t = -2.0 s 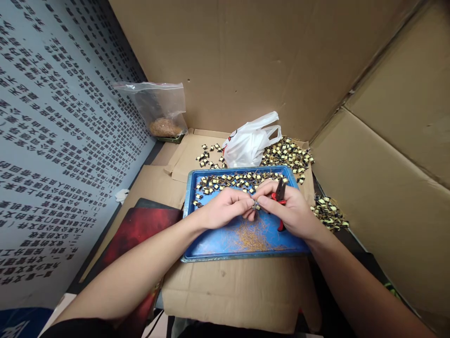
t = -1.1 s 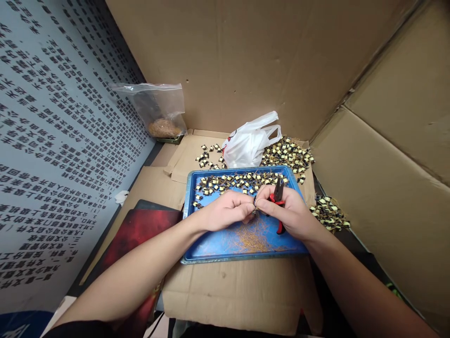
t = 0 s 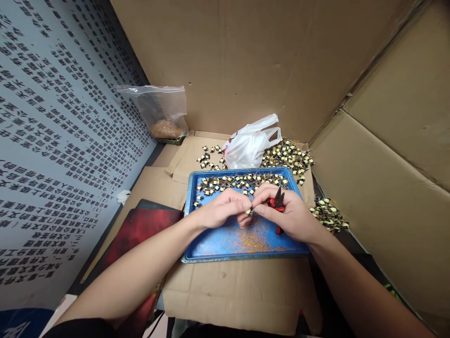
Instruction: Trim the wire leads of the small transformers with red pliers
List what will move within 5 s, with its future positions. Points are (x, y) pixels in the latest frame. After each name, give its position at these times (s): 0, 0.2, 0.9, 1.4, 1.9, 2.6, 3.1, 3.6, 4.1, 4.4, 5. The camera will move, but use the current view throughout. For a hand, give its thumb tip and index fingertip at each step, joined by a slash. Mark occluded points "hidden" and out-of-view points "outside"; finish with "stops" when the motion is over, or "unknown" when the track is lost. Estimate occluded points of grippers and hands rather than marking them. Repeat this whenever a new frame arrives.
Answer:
red-handled pliers: (278, 204) (289, 199) (271, 196) (262, 193) (261, 193) (261, 195) (261, 193) (260, 194) (258, 194) (260, 194) (279, 193)
small yellow and black transformer: (250, 210) (256, 190) (248, 184) (243, 181) (246, 183) (244, 183) (244, 181) (247, 185) (244, 184) (247, 184) (255, 194)
left hand: (254, 201)/(244, 219) (240, 176)/(254, 193) (248, 185)/(252, 190) (243, 184)/(249, 184) (246, 186)/(251, 187) (243, 185)/(249, 186) (245, 185)/(249, 187) (250, 189)/(251, 193) (247, 188)/(250, 192) (248, 187)/(249, 193) (256, 196)/(257, 207)
right hand: (254, 207)/(254, 210) (265, 193)/(262, 194) (261, 204)/(265, 190) (262, 200)/(258, 189) (262, 201)/(257, 191) (263, 200)/(257, 191) (261, 199)/(257, 189) (260, 197)/(254, 191) (259, 195)/(254, 192) (260, 194)/(253, 190) (262, 190)/(256, 185)

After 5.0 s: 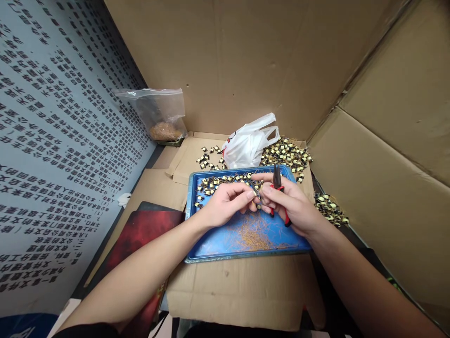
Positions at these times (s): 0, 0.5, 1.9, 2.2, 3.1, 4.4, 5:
red-handled pliers: (278, 191) (280, 192) (280, 192) (279, 190) (262, 190) stops
small yellow and black transformer: (255, 192) (257, 196) (258, 200) (249, 186) (244, 180) stops
left hand: (256, 194)/(257, 205) (258, 194)/(256, 206) (260, 204)/(257, 210) (250, 188)/(256, 185) (247, 183)/(250, 181) (247, 179)/(250, 184) (248, 183)/(250, 186)
right hand: (261, 188)/(255, 184) (259, 195)/(264, 201) (259, 198)/(268, 201) (272, 193)/(273, 188) (264, 195)/(253, 185) stops

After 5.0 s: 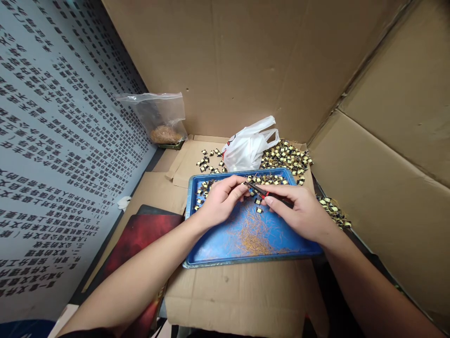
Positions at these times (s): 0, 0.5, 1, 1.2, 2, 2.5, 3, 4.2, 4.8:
red-handled pliers: (265, 192) (266, 194) (265, 192) (267, 190) (263, 193) (265, 195) (260, 193) (271, 195) (277, 192)
small yellow and black transformer: (246, 184) (247, 187) (247, 182) (246, 183) (247, 187) (250, 190) (246, 185) (256, 196) (256, 192)
left hand: (248, 187)/(251, 190) (250, 189)/(250, 193) (248, 183)/(250, 189) (249, 184)/(251, 190) (251, 190)/(251, 190) (253, 192)/(251, 201) (248, 185)/(250, 190) (256, 195)/(253, 209) (255, 197)/(265, 185)
right hand: (265, 198)/(254, 187) (266, 198)/(254, 188) (266, 196)/(256, 185) (267, 195)/(258, 183) (264, 197)/(253, 185) (266, 201)/(252, 190) (263, 197)/(254, 188) (256, 201)/(252, 194) (256, 198)/(260, 194)

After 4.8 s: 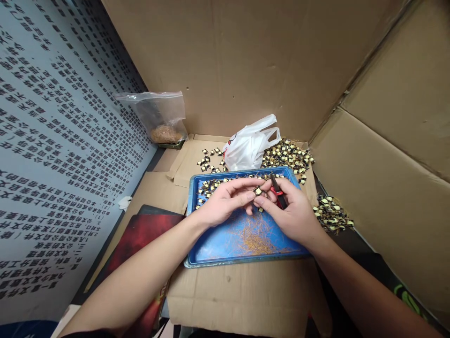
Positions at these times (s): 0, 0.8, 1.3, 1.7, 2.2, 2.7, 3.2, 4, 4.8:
small yellow and black transformer: (258, 192) (244, 177) (246, 179) (245, 182) (242, 178) (243, 178) (244, 184) stops
left hand: (257, 196)/(266, 184) (248, 184)/(243, 177) (250, 184)/(247, 178) (249, 186)/(243, 183) (247, 179)/(241, 178) (247, 181)/(243, 180) (248, 186)/(243, 183) stops
right hand: (257, 198)/(261, 193) (264, 192)/(260, 181) (264, 192)/(259, 183) (264, 193)/(257, 183) (265, 195)/(258, 181) (266, 194)/(261, 181) (269, 188)/(264, 179) (264, 196)/(259, 183) (264, 196)/(259, 182)

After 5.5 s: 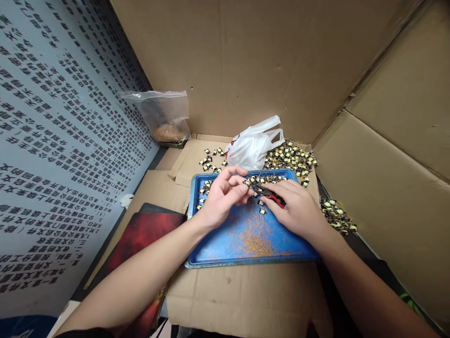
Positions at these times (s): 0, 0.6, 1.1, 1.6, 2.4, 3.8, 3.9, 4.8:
red-handled pliers: (269, 194) (287, 182) (282, 186) (286, 188) (280, 196) (294, 196) (287, 202) (291, 197)
small yellow and black transformer: hidden hidden (268, 215) (255, 191) (258, 193) (256, 194) (258, 196) (262, 196)
left hand: (251, 186)/(246, 177) (249, 189)/(250, 187) (263, 217)/(266, 215) (259, 193)/(257, 191) (260, 194)/(261, 190) (262, 199)/(263, 188) stops
right hand: (263, 198)/(260, 187) (280, 181)/(276, 166) (272, 185)/(268, 172) (271, 188)/(267, 180) (262, 195)/(261, 196) (270, 194)/(270, 190) (265, 201)/(265, 191) (273, 193)/(273, 199)

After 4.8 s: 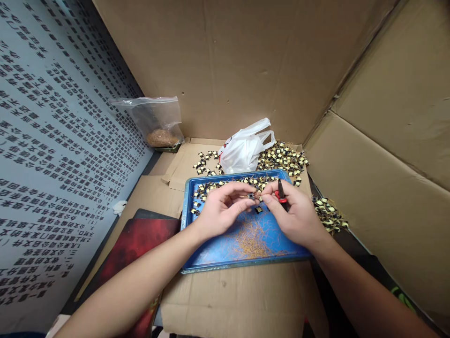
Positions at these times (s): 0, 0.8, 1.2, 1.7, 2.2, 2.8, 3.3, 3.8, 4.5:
red-handled pliers: (282, 197) (279, 198) (284, 202) (278, 198) (273, 203) (275, 202) (278, 200) (276, 200) (274, 201)
left hand: (255, 202)/(254, 192) (255, 203)/(258, 195) (255, 203)/(257, 191) (252, 200)/(253, 190) (251, 197)/(249, 192) (253, 198)/(252, 197) (256, 199)/(259, 200) (257, 204)/(255, 206) (258, 207)/(255, 214)
right hand: (264, 194)/(265, 200) (261, 197)/(263, 204) (260, 198)/(257, 186) (261, 197)/(263, 203) (253, 207)/(250, 188) (256, 200)/(255, 202) (258, 196)/(260, 199) (257, 199)/(253, 190) (257, 204)/(259, 209)

